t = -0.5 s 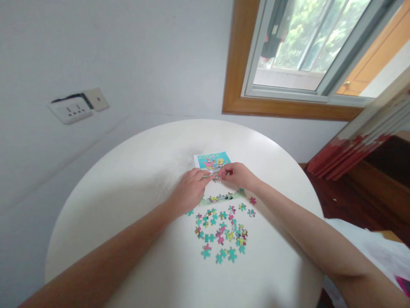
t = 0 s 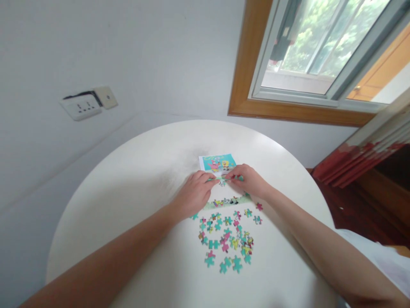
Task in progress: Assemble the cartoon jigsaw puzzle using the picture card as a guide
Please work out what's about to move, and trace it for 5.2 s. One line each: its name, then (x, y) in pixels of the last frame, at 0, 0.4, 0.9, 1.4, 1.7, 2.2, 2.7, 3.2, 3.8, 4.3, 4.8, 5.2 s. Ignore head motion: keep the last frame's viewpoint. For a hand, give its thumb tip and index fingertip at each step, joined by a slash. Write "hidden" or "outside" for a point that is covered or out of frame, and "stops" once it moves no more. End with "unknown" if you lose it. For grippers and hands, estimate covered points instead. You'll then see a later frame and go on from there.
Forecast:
teal patterned jigsaw piece: (222, 182) (221, 183) (222, 183) (221, 183) (220, 185) (225, 194) (224, 196) (225, 198) (227, 197) (225, 192) (221, 189) (224, 183)
left hand: (210, 189)/(221, 184) (209, 189)/(222, 182) (209, 189)/(221, 182) (209, 188)/(221, 182) (209, 189)/(221, 182) (209, 185)/(221, 179) (212, 198)/(223, 200) (212, 203)/(225, 208) (212, 203)/(225, 208) (213, 191)/(220, 192) (215, 190)/(216, 191) (214, 187)/(218, 188)
right hand: (230, 180)/(225, 180) (225, 185)/(222, 183) (226, 185)/(222, 183) (224, 185)/(223, 183) (225, 186)/(222, 185) (229, 192)/(225, 192) (227, 193)/(224, 194) (229, 194)/(224, 196) (231, 191)/(226, 194) (229, 187)/(226, 191) (225, 182)/(221, 187) (227, 179)/(228, 185)

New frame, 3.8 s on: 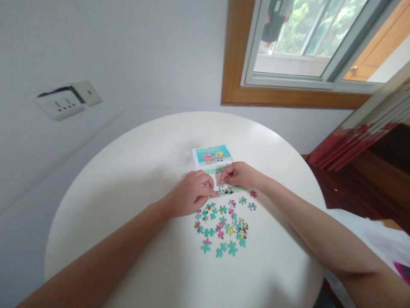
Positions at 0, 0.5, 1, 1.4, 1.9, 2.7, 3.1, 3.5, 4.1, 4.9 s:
teal jigsaw piece with plain cardboard back: (221, 250) (221, 250) (221, 250) (221, 250) (221, 250) (221, 250) (221, 250) (221, 250) (222, 252) (215, 239)
teal patterned jigsaw piece: (220, 187) (219, 182) (214, 180) (216, 174) (243, 165) stops
left hand: (206, 194)/(219, 198) (206, 183)/(214, 183) (209, 181)/(210, 182) (207, 179)/(211, 179) (202, 176)/(207, 174) (183, 209)/(189, 205) (183, 206)/(190, 204) (206, 222)/(212, 218) (226, 253)/(227, 225) (219, 231)/(218, 225)
right hand: (225, 181)/(220, 184) (223, 178)/(220, 181) (218, 173)/(215, 178) (220, 170)/(221, 175) (246, 161)/(247, 166) (247, 161)/(249, 166) (247, 162)/(248, 164) (241, 203)/(231, 208) (244, 219)/(236, 228) (241, 217)/(236, 225)

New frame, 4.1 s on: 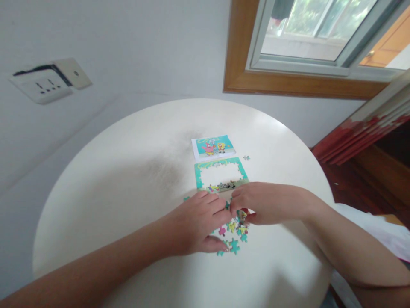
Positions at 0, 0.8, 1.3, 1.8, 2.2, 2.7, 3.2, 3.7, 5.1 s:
teal jigsaw piece with plain cardboard back: (222, 250) (215, 236) stops
teal jigsaw piece: hidden hidden hidden (232, 213) (222, 190) (224, 177) (223, 181) (222, 180) (213, 177)
left hand: (227, 250)/(228, 222) (220, 228)/(219, 221) (217, 219)/(215, 218) (227, 225)/(225, 225) (219, 198)/(219, 202) (205, 188)/(217, 186) (205, 190)/(219, 190) (206, 191)/(219, 191) (209, 171)/(208, 178)
right hand: (247, 216)/(238, 226) (244, 214)/(239, 222) (246, 213)/(245, 226) (239, 211)/(234, 219) (225, 192)/(228, 198) (225, 171)/(228, 175) (220, 174)/(225, 175) (220, 174)/(223, 176) (216, 180)/(215, 181)

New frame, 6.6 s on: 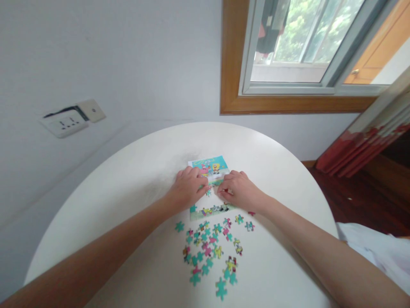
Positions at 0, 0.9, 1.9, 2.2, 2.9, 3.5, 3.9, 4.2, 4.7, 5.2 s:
teal patterned jigsaw piece: (237, 180) (237, 180) (237, 180) hidden hidden (241, 179) (241, 179) (242, 176) (242, 176) (218, 181)
teal jigsaw piece: (209, 192) (209, 192) (211, 198) (226, 178) (235, 170) stops
left hand: (208, 187)/(204, 188) (197, 190)/(202, 190) (187, 180)/(193, 177) stops
right hand: (221, 192)/(221, 197) (214, 195)/(213, 191) (217, 199)/(213, 197) (230, 177)/(225, 176) (237, 168)/(237, 169) (245, 179)/(241, 179) (247, 180)/(245, 180) (247, 180)/(242, 176) (245, 178)/(242, 178) (223, 182)/(219, 182)

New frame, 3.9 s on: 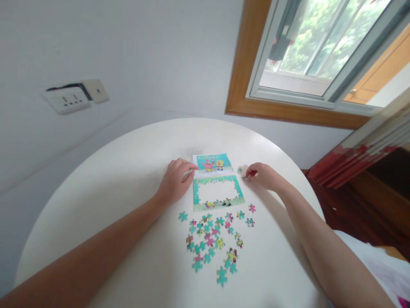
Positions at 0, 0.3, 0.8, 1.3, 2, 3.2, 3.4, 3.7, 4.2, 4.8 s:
teal patterned jigsaw piece: (244, 177) (245, 175) (246, 174) (226, 176) (216, 183) (215, 184) (216, 184) (217, 185) (221, 185) (219, 188)
left hand: (192, 171)/(198, 170) (192, 171)/(198, 170) (192, 171)/(197, 171) (192, 172)/(198, 170) (200, 184)/(212, 182) stops
right hand: (248, 179)/(247, 179) (248, 179)/(244, 175) (247, 177)/(245, 177) (229, 178)/(224, 177) (222, 185)/(210, 182) (221, 187)/(216, 185) (221, 188)/(219, 185) (225, 186)/(223, 188) (227, 186)/(226, 186) (219, 189)/(222, 189)

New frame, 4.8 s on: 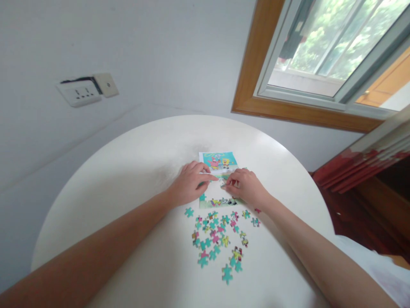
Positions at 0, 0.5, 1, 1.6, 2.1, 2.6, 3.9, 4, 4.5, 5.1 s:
right hand: (225, 187)/(228, 187) (227, 187)/(226, 186) (229, 187)/(225, 187) (226, 185)/(224, 181) (227, 188)/(221, 184) (232, 186)/(220, 183) (230, 190)/(219, 188) (230, 192)/(220, 190) (233, 203)/(222, 203) (235, 224)/(231, 232)

